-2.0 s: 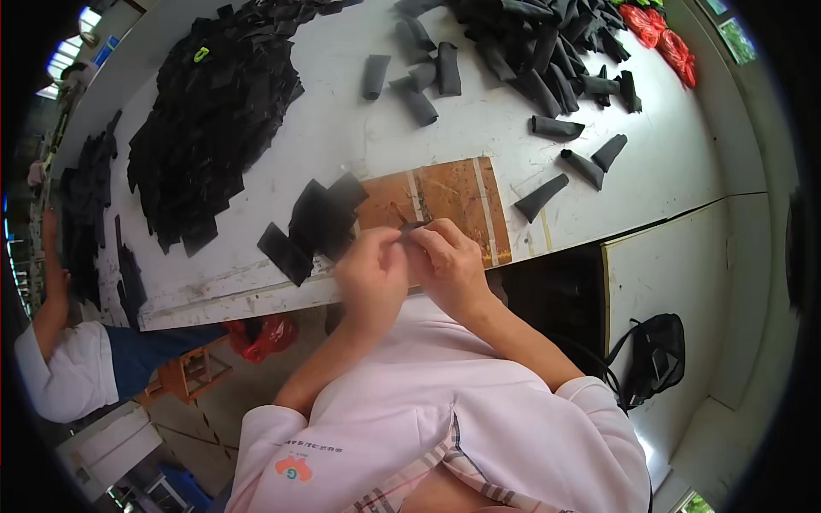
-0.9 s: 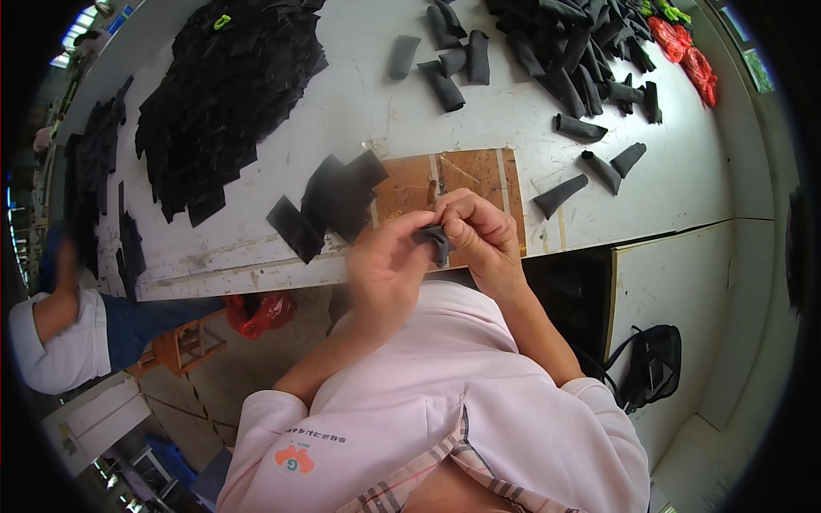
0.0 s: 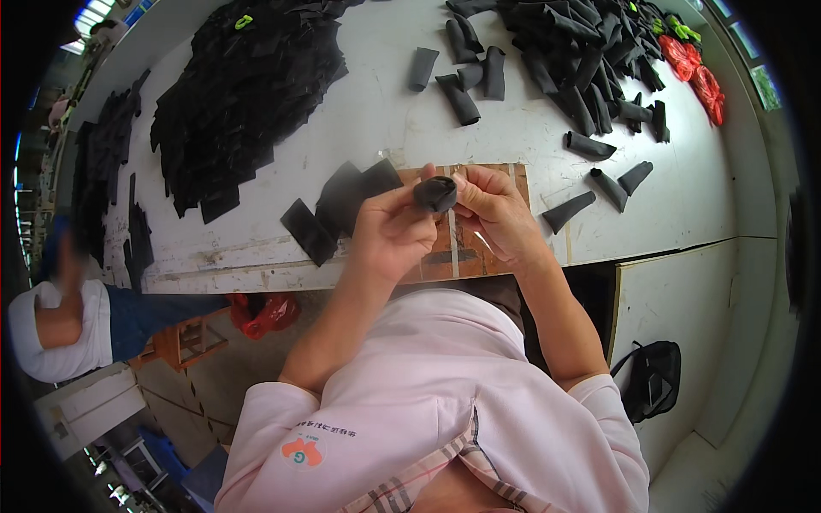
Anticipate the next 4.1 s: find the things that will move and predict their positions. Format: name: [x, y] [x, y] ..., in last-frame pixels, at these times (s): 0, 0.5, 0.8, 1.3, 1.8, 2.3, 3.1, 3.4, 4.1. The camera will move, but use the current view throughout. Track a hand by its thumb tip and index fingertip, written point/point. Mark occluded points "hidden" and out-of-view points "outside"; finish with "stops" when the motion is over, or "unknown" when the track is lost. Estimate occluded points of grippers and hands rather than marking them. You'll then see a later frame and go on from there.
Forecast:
dark gray fabric sleeve: [436, 194] [469, 213] [445, 203] [422, 196] [464, 194] [460, 206] [621, 60] [610, 86] [580, 143]
dark gray fabric sleeve: [339, 192] [339, 192] [339, 192] [339, 192] [339, 192] [339, 192] [339, 192] [344, 182] [436, 244]
left hand: [413, 186]/[436, 170] [444, 200]/[437, 160] [428, 203]/[432, 183] [410, 191]/[414, 184] [472, 214]/[473, 197] [482, 210]/[477, 194] [350, 177]/[330, 164] [342, 176]/[334, 179] [407, 268]/[401, 260]
right hand: [455, 176]/[451, 201] [453, 163]/[449, 188] [450, 185]/[447, 206] [440, 242]/[459, 204] [449, 232]/[455, 227] [449, 227]/[457, 226] [582, 85]/[539, 108] [475, 223]/[472, 246] [443, 242]/[429, 242]

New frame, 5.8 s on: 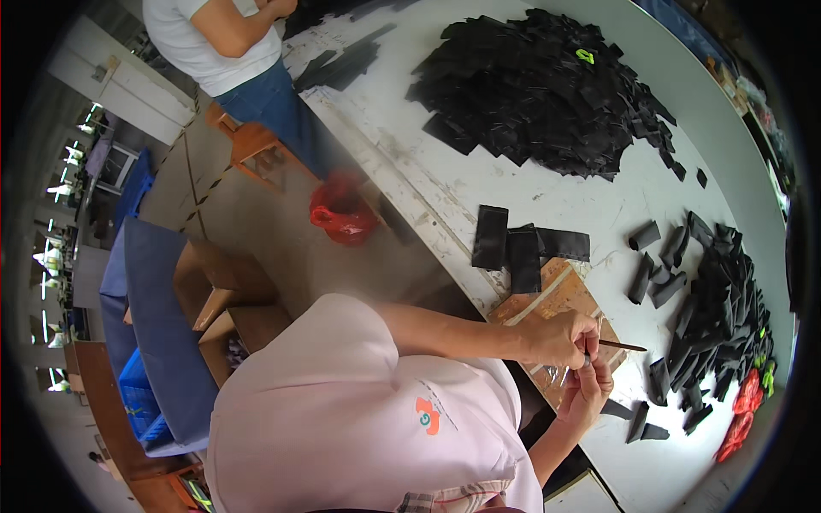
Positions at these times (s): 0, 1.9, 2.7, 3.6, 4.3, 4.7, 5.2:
dark gray fabric sleeve: [588, 358] hidden hidden hidden [605, 374] [648, 383] [623, 348]
left hand: [581, 364]/[588, 357] [594, 329]/[605, 325] [630, 364]/[642, 350] [640, 286]/[641, 282] [629, 312]/[627, 312] [648, 313]/[651, 304] [620, 316]/[623, 310]
right hand: [588, 361]/[588, 358] [611, 409]/[595, 372] [603, 376]/[619, 357] [645, 316]/[641, 308] [638, 323]/[635, 307] [654, 332]/[646, 326] [625, 334]/[617, 329]

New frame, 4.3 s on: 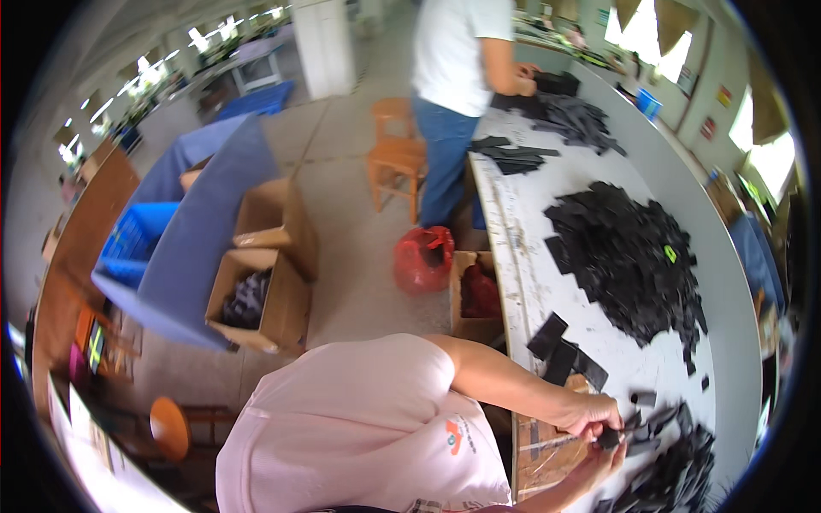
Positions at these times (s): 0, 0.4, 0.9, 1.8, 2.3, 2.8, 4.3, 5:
dark gray fabric sleeve: [608, 437] [627, 440] [601, 453] [611, 450] [597, 448] [592, 445] stops
left hand: [621, 430]/[620, 430] [640, 424]/[643, 422] [612, 432]/[614, 433] [630, 422]/[634, 427] [612, 433]/[613, 435] [611, 430]/[622, 425] [617, 441]/[624, 440] [626, 430]/[630, 431]
right hand: [621, 445]/[621, 436] [637, 443]/[630, 441] [609, 448]/[603, 445] [627, 442]/[613, 445] [614, 442]/[601, 442] [606, 438]/[591, 437] [579, 438]/[584, 434] [584, 436]/[583, 442]

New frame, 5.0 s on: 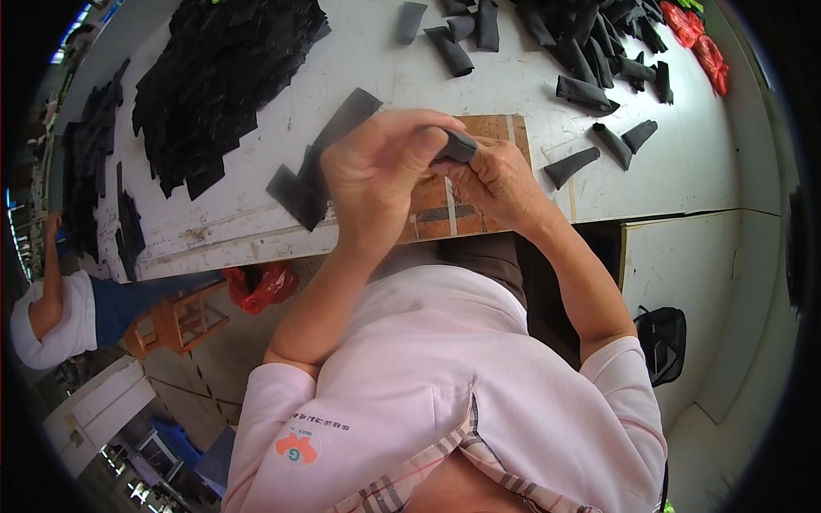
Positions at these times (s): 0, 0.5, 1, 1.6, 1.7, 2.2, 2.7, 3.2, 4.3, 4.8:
dark gray fabric sleeve: [454, 145] [434, 136] [434, 151] [436, 139] [519, 68] [539, 72] stops
dark gray fabric sleeve: [350, 117] [350, 117] [350, 117] [350, 117] [350, 117] [368, 98] [464, 218] [501, 190] [495, 172] [474, 177]
left hand: [440, 134]/[444, 119] [389, 112]/[403, 104] [399, 127]/[412, 126] [377, 129]/[382, 126] [339, 117]/[338, 112] [351, 121]/[342, 115] [453, 233]/[435, 194] [465, 232]/[465, 202] [456, 192]/[459, 190] [472, 208]/[467, 204]
right hand: [439, 173]/[450, 168] [441, 178]/[462, 164] [438, 171]/[455, 167] [442, 163]/[458, 166] [491, 110]/[483, 126] [460, 210]/[454, 211] [459, 219]/[449, 213] [509, 178]/[493, 186] [493, 176]/[475, 178] [484, 209]/[490, 201]

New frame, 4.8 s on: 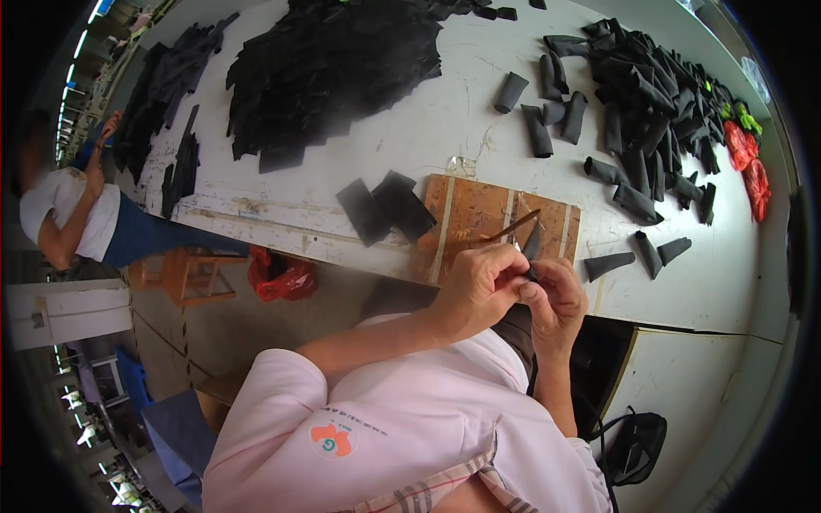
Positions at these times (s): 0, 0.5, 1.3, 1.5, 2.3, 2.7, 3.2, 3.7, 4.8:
dark gray fabric sleeve: [531, 250] [519, 238] [530, 300] [542, 274] [561, 252] [525, 217] [515, 202] [535, 223] [545, 226]
left hand: [522, 276]/[519, 270] [505, 261]/[501, 236] [512, 308]/[550, 263] [532, 288]/[543, 256] [519, 221]/[573, 195] [507, 203]/[515, 193] [498, 211]/[509, 200] [541, 241]/[540, 229] [536, 222]/[539, 209]
right hand: [534, 279]/[538, 274] [520, 267]/[528, 261] [549, 276]/[537, 287] [550, 265]/[546, 270] [562, 207]/[553, 227] [524, 203]/[514, 221] [512, 233]/[528, 214] [503, 247]/[506, 243] [513, 241]/[518, 241]

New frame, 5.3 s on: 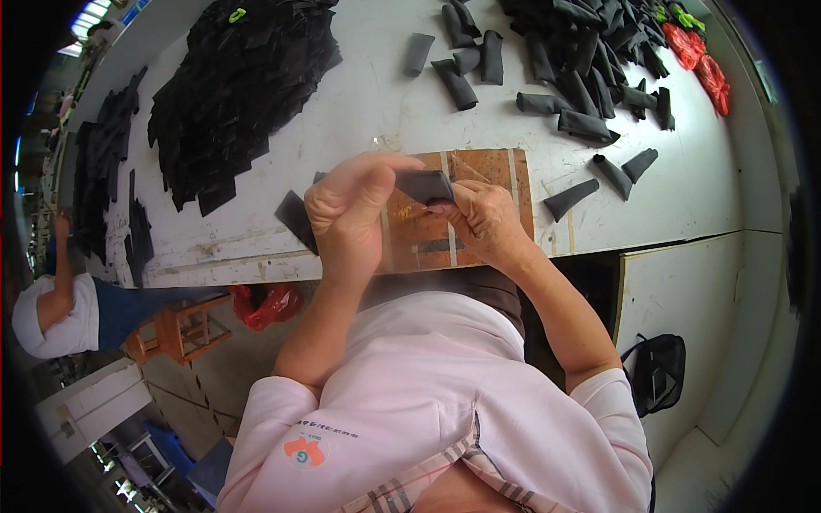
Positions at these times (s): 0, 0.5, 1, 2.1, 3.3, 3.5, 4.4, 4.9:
dark gray fabric sleeve: [423, 186] [522, 59] hidden hidden hidden hidden hidden hidden
dark gray fabric sleeve: [338, 208] [338, 208] [344, 198] [497, 243] [476, 209] [459, 204] [439, 293] [453, 229]
left hand: [383, 170]/[402, 165] [329, 161]/[334, 159] [338, 200]/[330, 197] [435, 238]/[443, 227] [434, 237]/[434, 231] [427, 228]/[420, 209] [406, 306]/[444, 242] [425, 230]/[424, 218]
right hand: [435, 209]/[450, 209] [511, 99]/[479, 127] [415, 249]/[423, 257] [471, 240]/[456, 239] [448, 243]/[454, 233] [448, 233]/[452, 224] [447, 263]/[445, 274] [446, 233]/[460, 229]

